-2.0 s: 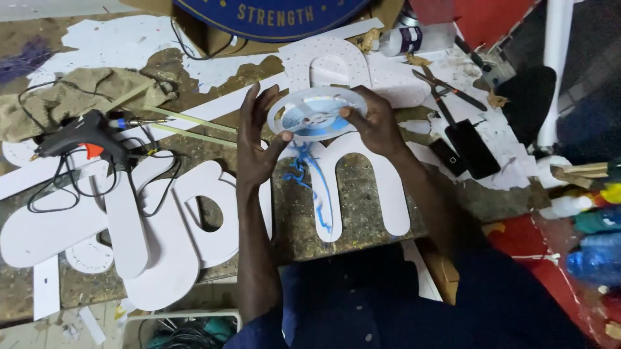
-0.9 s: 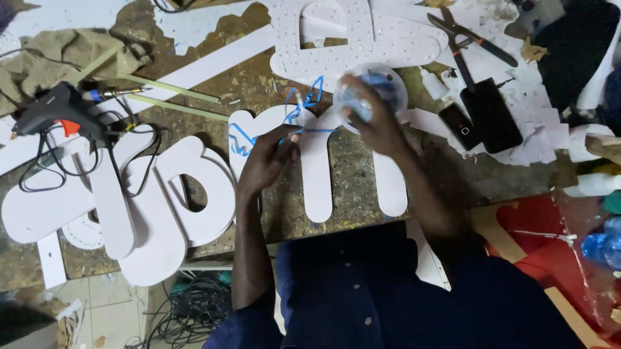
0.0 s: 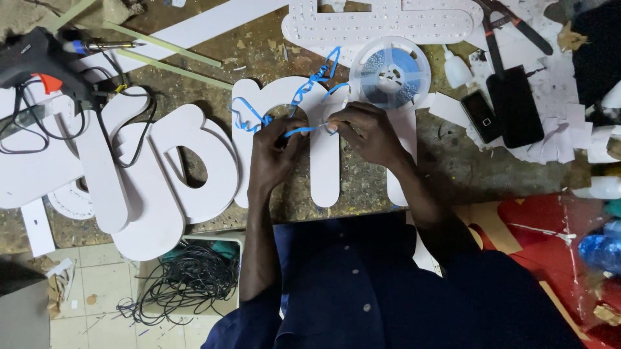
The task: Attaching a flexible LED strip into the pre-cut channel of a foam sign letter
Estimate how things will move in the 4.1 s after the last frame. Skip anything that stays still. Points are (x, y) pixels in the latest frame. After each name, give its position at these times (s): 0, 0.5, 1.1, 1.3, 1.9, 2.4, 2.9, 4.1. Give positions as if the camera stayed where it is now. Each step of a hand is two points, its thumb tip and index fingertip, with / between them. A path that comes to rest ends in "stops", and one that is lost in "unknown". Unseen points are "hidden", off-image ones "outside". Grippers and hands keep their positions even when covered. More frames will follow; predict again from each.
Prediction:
white LED strip with blue backing: (330, 111) (328, 120) (350, 114) stops
crumpled blue backing tape: (286, 107) (274, 120) (235, 97) (240, 92) (315, 99) (281, 63) (291, 65) hidden
left hand: (302, 131)/(308, 126) (233, 109)/(244, 111) (288, 92)/(286, 63) (283, 78)/(291, 64) (301, 81)/(307, 79) (293, 61)/(289, 41) (325, 73)/(308, 59) (271, 66)/(282, 52)
right hand: (333, 123)/(327, 123) (340, 127)/(338, 133) (372, 129)/(370, 132) (372, 129)/(369, 135) (376, 124)/(371, 129) stops

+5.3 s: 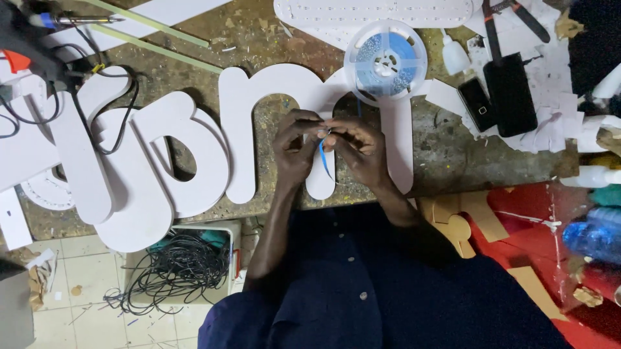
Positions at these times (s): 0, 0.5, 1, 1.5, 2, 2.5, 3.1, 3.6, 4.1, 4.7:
translucent plastic LED strip reel: (385, 63) (385, 63) (385, 63) (385, 63) (390, 54) (351, 47) (399, 83) (357, 94) (352, 76) (369, 107)
white LED strip with blue backing: (324, 150) (336, 59) (448, 97) (267, 102) (317, 49) (245, 100) (212, 50) (247, 94) (247, 94) (211, 65)
left hand: (321, 129)/(324, 125) (162, 73)/(163, 77) (345, 102)/(328, 59) (203, 46)/(188, 22) (132, 64)/(94, 42) (330, 71)/(321, 53) (35, 32)/(43, 41) (343, 99)/(347, 90) (313, 101)/(305, 88) (107, 44)/(130, 46)
right hand: (325, 136)/(325, 120) (513, 44)/(519, 46) (526, 58)/(529, 52) (410, 77)/(444, 41) (417, 63)/(423, 40) (345, 85)/(366, 38) (410, 91)/(408, 58) (370, 98)/(363, 77) (353, 106)/(370, 65) (379, 112)/(370, 88)

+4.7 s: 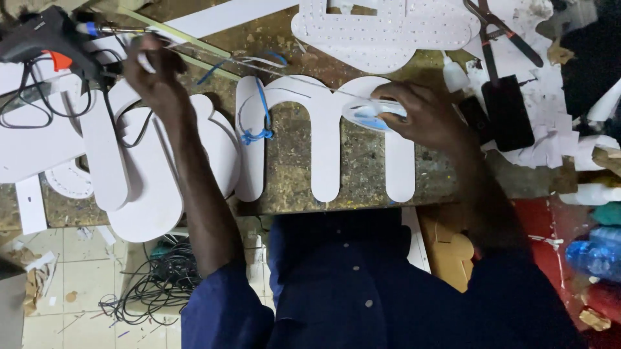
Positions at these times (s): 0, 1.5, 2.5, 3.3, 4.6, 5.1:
translucent plastic LED strip reel: (374, 112) (405, 107) (373, 66) (358, 121) (351, 121) (372, 96)
white LED strip with blue backing: (233, 68) (189, 80) (205, 77) (192, 79) (208, 76) (207, 76)
left hand: (149, 39)/(166, 45) (101, 45)/(115, 52) (295, 86)/(298, 91) (342, 125)/(337, 99) (336, 132)/(343, 96) (350, 129)/(349, 112)
right hand: (383, 118)/(375, 95) (413, 115)/(411, 91) (379, 88)/(399, 61) (372, 128)/(366, 105) (365, 123)/(363, 116) (373, 106)/(396, 90)

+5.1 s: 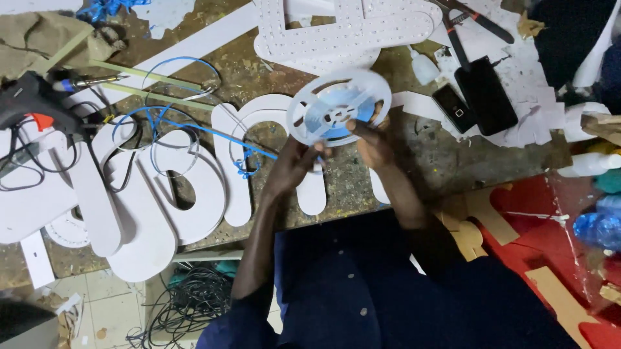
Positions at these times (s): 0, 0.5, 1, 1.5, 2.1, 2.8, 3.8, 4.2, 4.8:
translucent plastic LED strip reel: (339, 109) (378, 102) (334, 113) (344, 95) (332, 110) (343, 92) (337, 113) (340, 119) (325, 16)
white LED strip with blue backing: (170, 121) (159, 121) (166, 125) (166, 127) (140, 138) (162, 133) (164, 136) (161, 144) (166, 132)
left hand: (322, 144)/(320, 127) (0, 136)/(33, 156) (306, 112)/(303, 110) (253, 125)/(260, 136) (326, 127)/(296, 83) (335, 139)/(340, 146) (309, 120)/(306, 116) (245, 122)/(251, 142) (126, 112)/(89, 95)
right hand: (339, 119)/(360, 99) (394, 108)/(378, 82) (351, 116)/(346, 95) (354, 108)/(373, 78) (353, 110)/(350, 99) (339, 112)/(366, 73) (351, 131)/(358, 88) (351, 134)/(360, 94) (334, 43)/(339, 17)

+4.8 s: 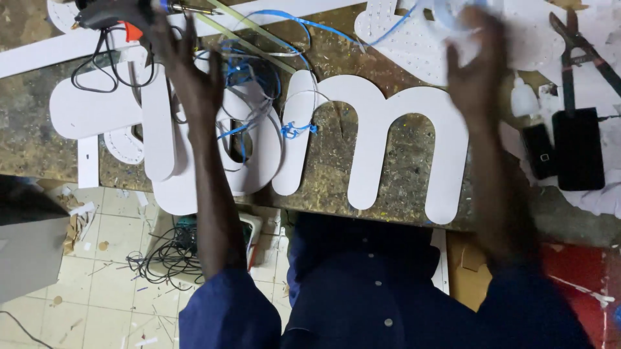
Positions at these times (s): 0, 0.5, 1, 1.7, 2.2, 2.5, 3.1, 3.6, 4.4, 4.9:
white LED strip with blue backing: (247, 82) (250, 88) (255, 84) (266, 80) (297, 66) (260, 74) (262, 79) (276, 78) (289, 91) (285, 97)
white foam letter m: (371, 136) (371, 136) (371, 136) (371, 136) (371, 136) (371, 136) (371, 136) (371, 136) (392, 140) (359, 127)
left hand: (218, 50)/(193, 22) (309, 120)/(307, 120) (340, 133)/(339, 105) (368, 135)/(367, 95) (269, 47)/(275, 55) (331, 87)/(330, 52) (354, 115)/(374, 120) (359, 83)/(351, 72) (407, 172)/(415, 166) (424, 178)/(425, 179)
right hand: (446, 45)/(470, 20) (334, 122)/(327, 113) (367, 120)/(353, 104) (393, 136)/(387, 120) (406, 145)/(401, 126) (452, 99)/(448, 91) (413, 135)/(419, 105) (414, 160)/(408, 155) (454, 169)/(473, 144) (432, 149)/(436, 125)

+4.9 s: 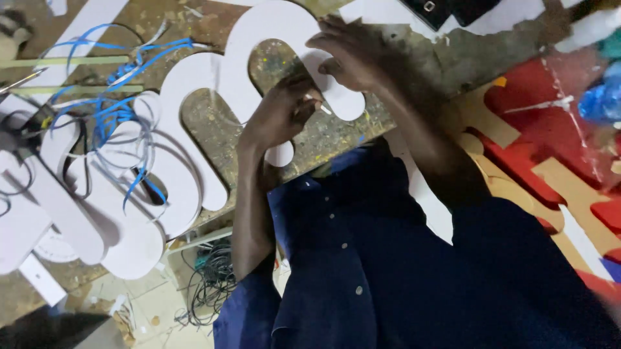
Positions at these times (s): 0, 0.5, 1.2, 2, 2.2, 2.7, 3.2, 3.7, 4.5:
white LED strip with blue backing: (124, 116) (128, 115) (128, 125) (221, 109) (220, 108) (219, 109) (223, 106) (222, 107) (218, 108)
left hand: (318, 103)/(321, 103) (337, 89)/(337, 90) (339, 89)/(337, 94) (318, 69)/(319, 67) (317, 66)/(319, 65) (316, 69)/(320, 66) (325, 83)/(323, 81) (321, 74)/(315, 77) (317, 75)/(304, 77)
right hand: (322, 67)/(309, 41) (348, 94)/(347, 91) (353, 99)/(344, 101) (362, 99)/(345, 96) (365, 106)/(347, 104) (351, 101)/(337, 93) (352, 108)/(350, 97) (347, 102)/(341, 101) (349, 103)/(339, 104)

